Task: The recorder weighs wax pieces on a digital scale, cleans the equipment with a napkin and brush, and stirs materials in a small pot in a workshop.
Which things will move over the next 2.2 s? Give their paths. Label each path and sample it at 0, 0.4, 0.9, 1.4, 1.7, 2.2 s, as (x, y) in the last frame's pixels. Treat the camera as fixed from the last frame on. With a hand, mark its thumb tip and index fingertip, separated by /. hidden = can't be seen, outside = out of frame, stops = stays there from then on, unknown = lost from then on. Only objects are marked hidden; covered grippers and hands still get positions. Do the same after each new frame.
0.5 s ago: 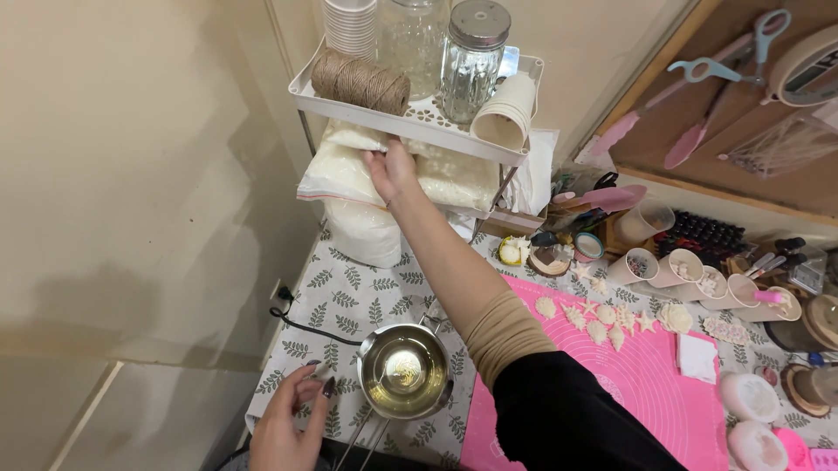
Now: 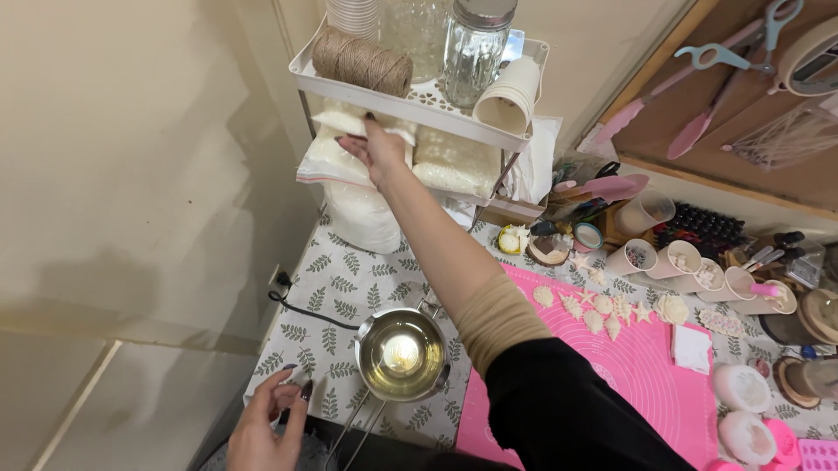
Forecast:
small plastic bag of white wax pellets: (363, 126) (385, 132) (385, 138) (386, 201) (471, 340) (562, 391)
left hand: (303, 398)/(286, 370) (295, 412)/(274, 388) (298, 415)/(280, 387) (301, 395)/(286, 365) (412, 378)/(431, 357) (538, 374)/(536, 359)
right hand: (368, 117)/(358, 126) (401, 142)/(394, 145) (393, 130)/(396, 131) (418, 210)/(407, 196) (490, 326)/(468, 322) (579, 364)/(554, 352)

